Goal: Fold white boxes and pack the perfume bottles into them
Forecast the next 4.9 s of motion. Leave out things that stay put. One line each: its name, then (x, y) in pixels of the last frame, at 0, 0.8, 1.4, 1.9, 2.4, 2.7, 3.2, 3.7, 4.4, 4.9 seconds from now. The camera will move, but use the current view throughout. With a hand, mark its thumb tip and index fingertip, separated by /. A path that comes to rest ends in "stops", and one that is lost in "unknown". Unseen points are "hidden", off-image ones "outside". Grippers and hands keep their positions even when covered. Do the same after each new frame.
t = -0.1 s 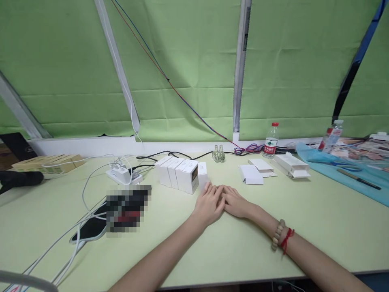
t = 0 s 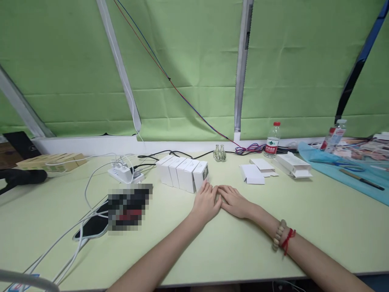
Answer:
closed white perfume box: (200, 174) (198, 176) (189, 170) (186, 172) stops
row of white boxes: (176, 174) (175, 173) (167, 170) (164, 169) stops
plain white cardboard insert: (252, 174) (252, 174) (252, 174) (252, 174) (248, 171) (246, 171) (229, 174) (221, 185) (216, 189) (218, 191)
left hand: (220, 195)/(222, 189) (218, 192)/(209, 183) (205, 185)/(200, 181) (204, 185)/(205, 182) (204, 187)/(205, 192) (205, 188)/(206, 192) (214, 189)/(215, 187) (213, 192)/(220, 182) (207, 181)/(211, 184) (215, 185)/(211, 179)

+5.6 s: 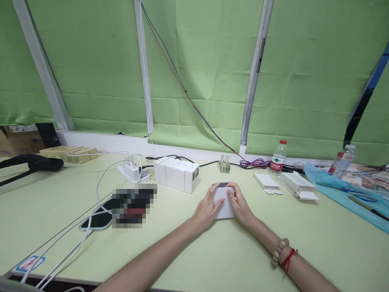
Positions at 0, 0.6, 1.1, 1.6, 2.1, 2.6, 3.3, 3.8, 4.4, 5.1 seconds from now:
plain white cardboard insert: (223, 201) (222, 198) (220, 194) (217, 193) (218, 197) (210, 193) (221, 193) (223, 194) (226, 195) (219, 200)
white printed perfume carton: (301, 182) (301, 182) (301, 182) (300, 182) (298, 181) (232, 196) (233, 189) (223, 218) (226, 218) (217, 216)
left hand: (222, 198)/(219, 184) (218, 192)/(215, 186) (215, 187)/(209, 184) (210, 185)/(206, 186) (206, 183)/(207, 188) (202, 182)/(210, 186) (209, 182)/(208, 185) (216, 184)/(212, 184) (218, 185)/(215, 174) (210, 183)/(219, 189)
right hand: (229, 190)/(226, 188) (223, 194)/(225, 182) (266, 179)/(271, 171) (288, 188)/(291, 183) (292, 184)/(296, 178) (248, 184)/(246, 185) (243, 181)/(240, 178) (222, 201)/(228, 178) (225, 196)/(234, 174) (226, 213)/(222, 185)

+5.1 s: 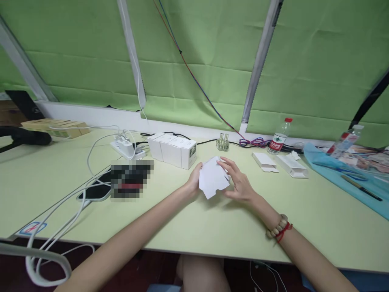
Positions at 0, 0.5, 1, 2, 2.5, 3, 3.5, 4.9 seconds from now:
plain white cardboard insert: (213, 177) (215, 184) (239, 166) (240, 164) (239, 165) (241, 164) (245, 163) (246, 161)
white printed perfume carton: (211, 191) (206, 189) (220, 167) (221, 178) (217, 179) (223, 186) (214, 156) (222, 164)
left hand: (205, 161)/(214, 167) (211, 172)/(218, 176) (212, 166)/(223, 176) (210, 174)/(213, 171) (213, 174)/(207, 167) (218, 173)/(209, 167) (213, 169)/(217, 163) (221, 178)/(223, 173)
right hand: (219, 189)/(217, 163) (213, 196)/(214, 167) (225, 173)/(236, 156) (237, 161)/(235, 164) (237, 161)/(232, 163) (244, 159)/(233, 162) (252, 161)/(241, 160) (242, 162)/(238, 155)

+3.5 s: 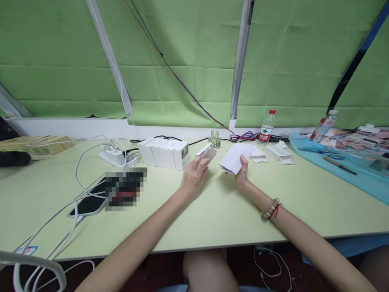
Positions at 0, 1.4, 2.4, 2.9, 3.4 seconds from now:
plain white cardboard insert: (236, 157) (236, 155) (217, 157) (213, 159) (213, 159)
white printed perfume carton: (205, 154) (214, 161) (208, 169) (216, 177) (214, 175)
left hand: (206, 167)/(209, 160) (214, 175)/(216, 170) (213, 171)/(206, 161) (207, 168)/(207, 159) (205, 166)/(208, 163)
right hand: (241, 155)/(232, 154) (232, 156)/(228, 151) (215, 169)/(220, 154) (219, 165)/(218, 154) (218, 166)/(218, 162)

